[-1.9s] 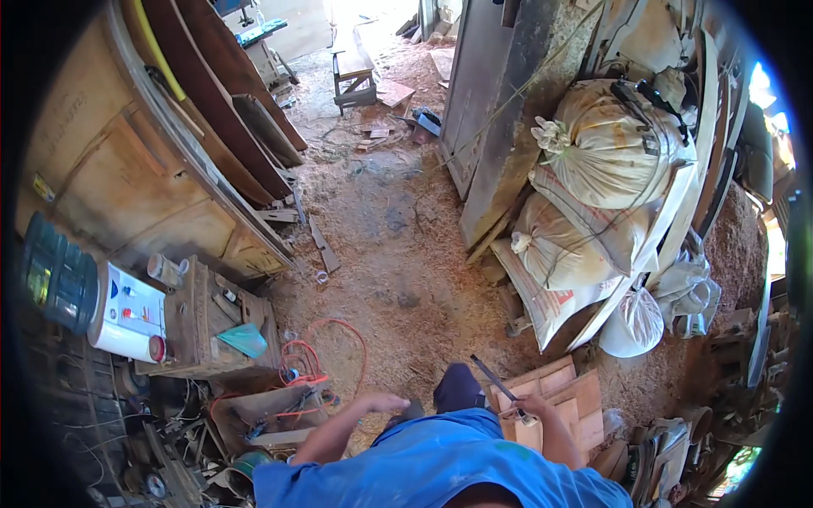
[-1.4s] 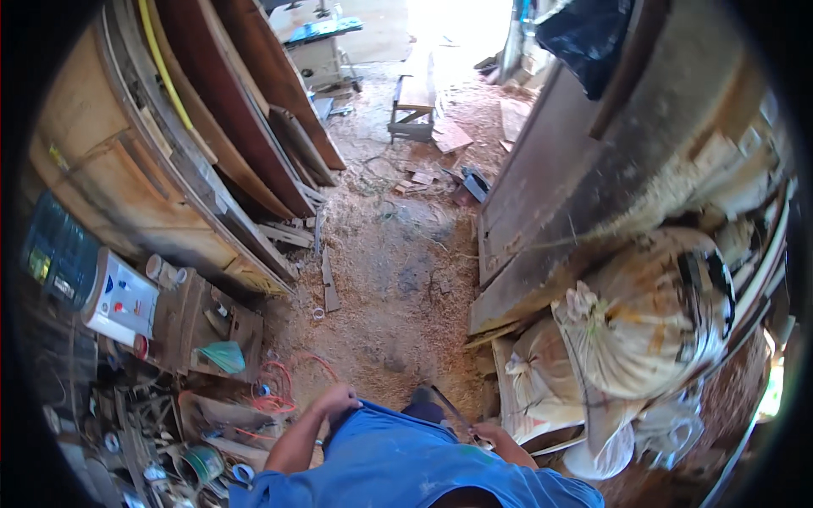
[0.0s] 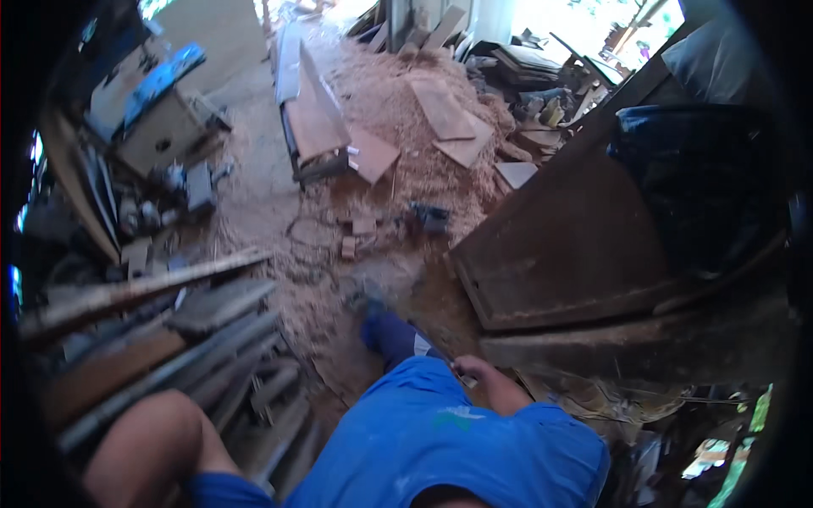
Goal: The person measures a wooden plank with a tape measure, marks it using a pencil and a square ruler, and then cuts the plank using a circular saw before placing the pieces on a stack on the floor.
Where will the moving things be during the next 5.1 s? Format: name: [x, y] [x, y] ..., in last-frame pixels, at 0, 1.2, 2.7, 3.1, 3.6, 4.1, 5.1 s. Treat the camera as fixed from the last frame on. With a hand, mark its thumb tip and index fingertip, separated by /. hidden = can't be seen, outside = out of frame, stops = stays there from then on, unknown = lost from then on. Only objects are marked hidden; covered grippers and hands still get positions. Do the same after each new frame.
tape measure: [462, 377] [386, 270] [433, 175] [435, 188] [441, 175] [440, 158] [335, 172]
short light-brown cracked plank: [467, 144] [467, 144] [467, 144] [471, 161] [473, 152] [465, 136] [322, 141]
right hand: [451, 373]/[453, 375] [379, 254]/[380, 264] [442, 169]/[438, 171] [445, 184]/[444, 186] [453, 170]/[448, 171] [452, 152]/[450, 157] [329, 162]/[331, 170]

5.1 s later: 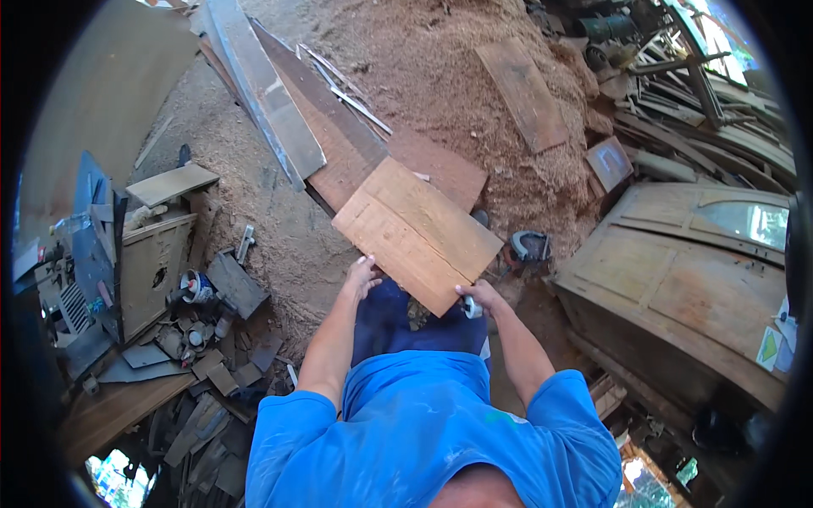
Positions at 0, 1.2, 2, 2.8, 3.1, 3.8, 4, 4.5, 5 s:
tape measure: [471, 306] [452, 314] [451, 310] [453, 317] [452, 316] [448, 310] stops
left hand: [371, 257]/[375, 256] [341, 218]/[339, 217] [339, 210]/[334, 208] stops
right hand: [455, 289]/[455, 289] [443, 307]/[442, 307] [446, 305]/[447, 308] [445, 303]/[444, 307] stops

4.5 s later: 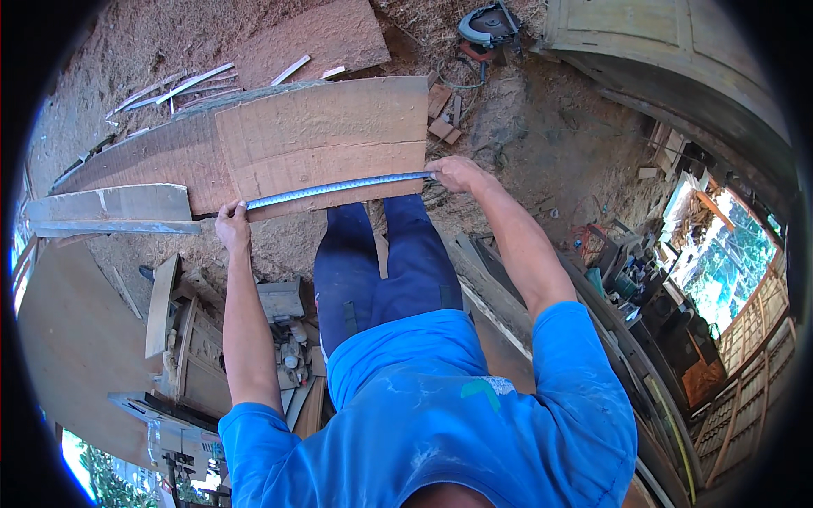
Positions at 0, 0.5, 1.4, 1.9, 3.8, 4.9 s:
tape measure: [443, 178] [440, 180] [424, 180] [424, 221] [564, 280] [671, 193]
left hand: [242, 202]/[240, 202] [242, 201]/[241, 202] [237, 199]/[235, 196] [205, 206]/[220, 208] [549, 185]/[533, 172] [663, 149]/[657, 145]
right hand: [433, 176]/[428, 174] [427, 178]/[430, 176] [424, 185]/[422, 183] [419, 226]/[418, 224] [579, 277]/[577, 275] [675, 196]/[677, 195]

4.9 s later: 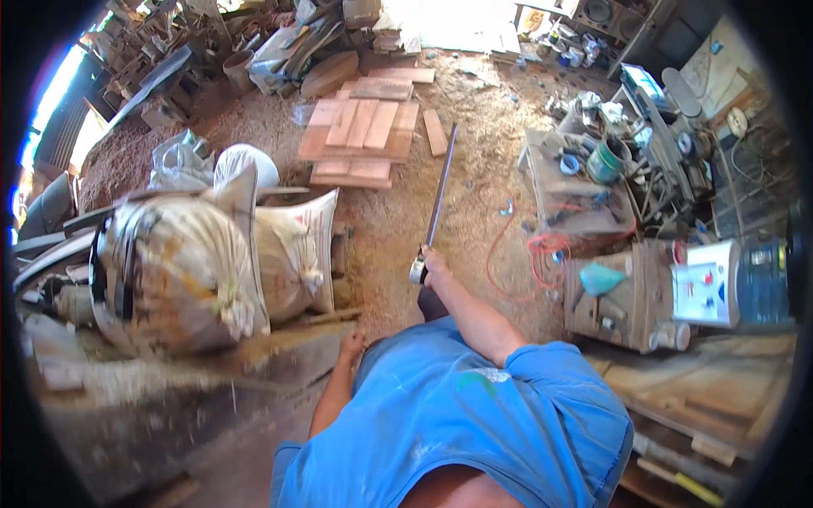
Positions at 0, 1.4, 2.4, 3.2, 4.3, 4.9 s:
tape measure: [418, 269] [378, 174] [368, 177] [394, 169] [425, 273] [409, 424]
left hand: [363, 328]/[365, 330] [383, 208]/[385, 209] [383, 206]/[383, 208] [398, 199]/[399, 203] [506, 301]/[506, 297] [516, 381]/[519, 372]
right hand: [423, 243]/[417, 247] [383, 163]/[380, 165] [373, 166]/[370, 170] [389, 162]/[388, 166] [425, 296]/[429, 292] [411, 442]/[416, 438]

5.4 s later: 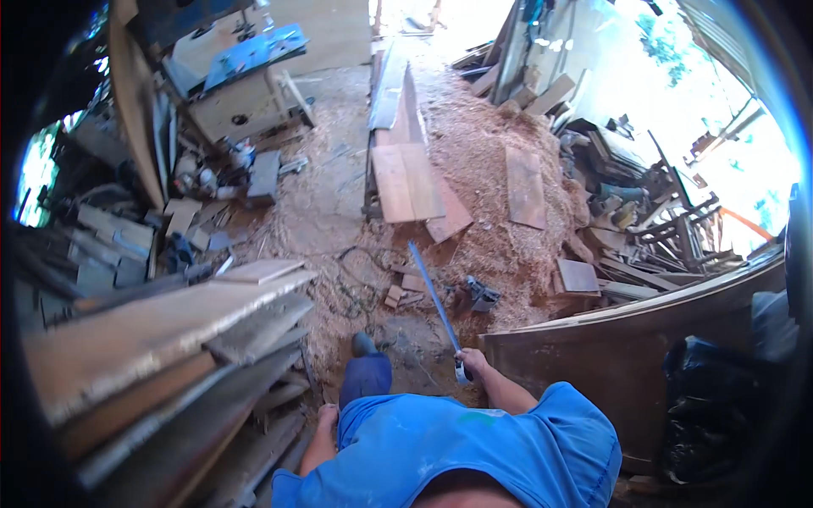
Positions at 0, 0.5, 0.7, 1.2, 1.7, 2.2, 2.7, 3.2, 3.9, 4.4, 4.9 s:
tape measure: [462, 372] [432, 315] [421, 302] [409, 251] [400, 242] [394, 248] [394, 245] [396, 238] stops
left hand: [336, 400]/[335, 404] [321, 292]/[321, 296] [323, 278]/[320, 282] [336, 169]/[332, 172] [380, 163]/[382, 159] [397, 215]/[399, 215] [397, 227]/[400, 223] stops
right hand: [454, 355]/[453, 360] [426, 300]/[428, 304] [415, 289]/[417, 295] [411, 236]/[411, 241] [401, 239]/[399, 244] [395, 240]/[394, 247] [404, 235]/[407, 243] [423, 146]/[429, 145] [392, 224]/[397, 225] [379, 226]/[383, 232] [380, 227]/[390, 230]

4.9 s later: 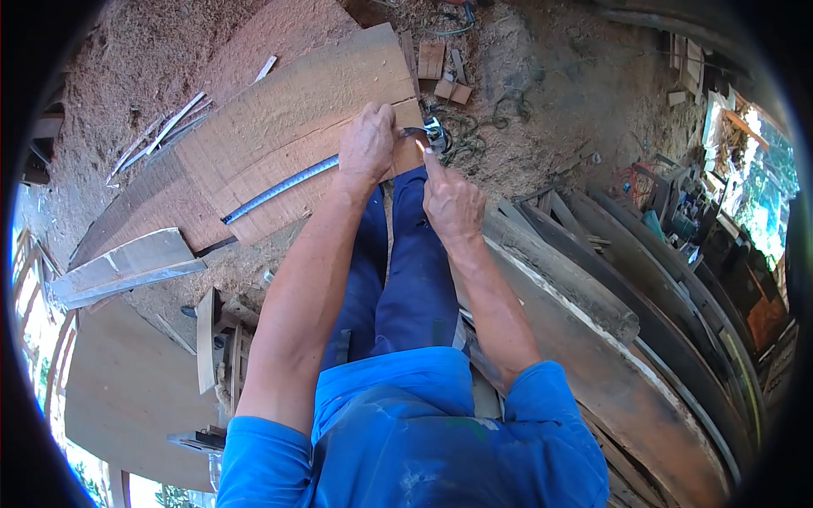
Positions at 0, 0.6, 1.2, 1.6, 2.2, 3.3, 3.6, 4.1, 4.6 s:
tape measure: [434, 132] [436, 131] [447, 130] [464, 262] [433, 276] [154, 281] [182, 445] [217, 458] [208, 455]
orange pencil: [423, 147] [424, 151] [437, 211] [444, 245] hidden [127, 266] [167, 447] [216, 462] [148, 309]
wooden square ruler with diagonal brace: [208, 446] [208, 446] [208, 446] [208, 446] [208, 446] [208, 446] [215, 446] [254, 452] [208, 376]
left hand: [400, 129]/[388, 125] [401, 133]/[388, 128] [425, 133]/[418, 123] [415, 253]/[417, 243] [417, 273]/[411, 267] [214, 442]/[218, 455] [229, 434]/[221, 445] [270, 437]/[260, 452] [262, 390]/[241, 391]
right hand: [432, 178]/[431, 152] [437, 184]/[437, 158] [434, 144]/[431, 120] [469, 272]/[469, 258] [430, 278]/[427, 269] [155, 284]/[148, 271] [184, 440]/[177, 448] [211, 450]/[214, 456] [170, 333]/[169, 309]

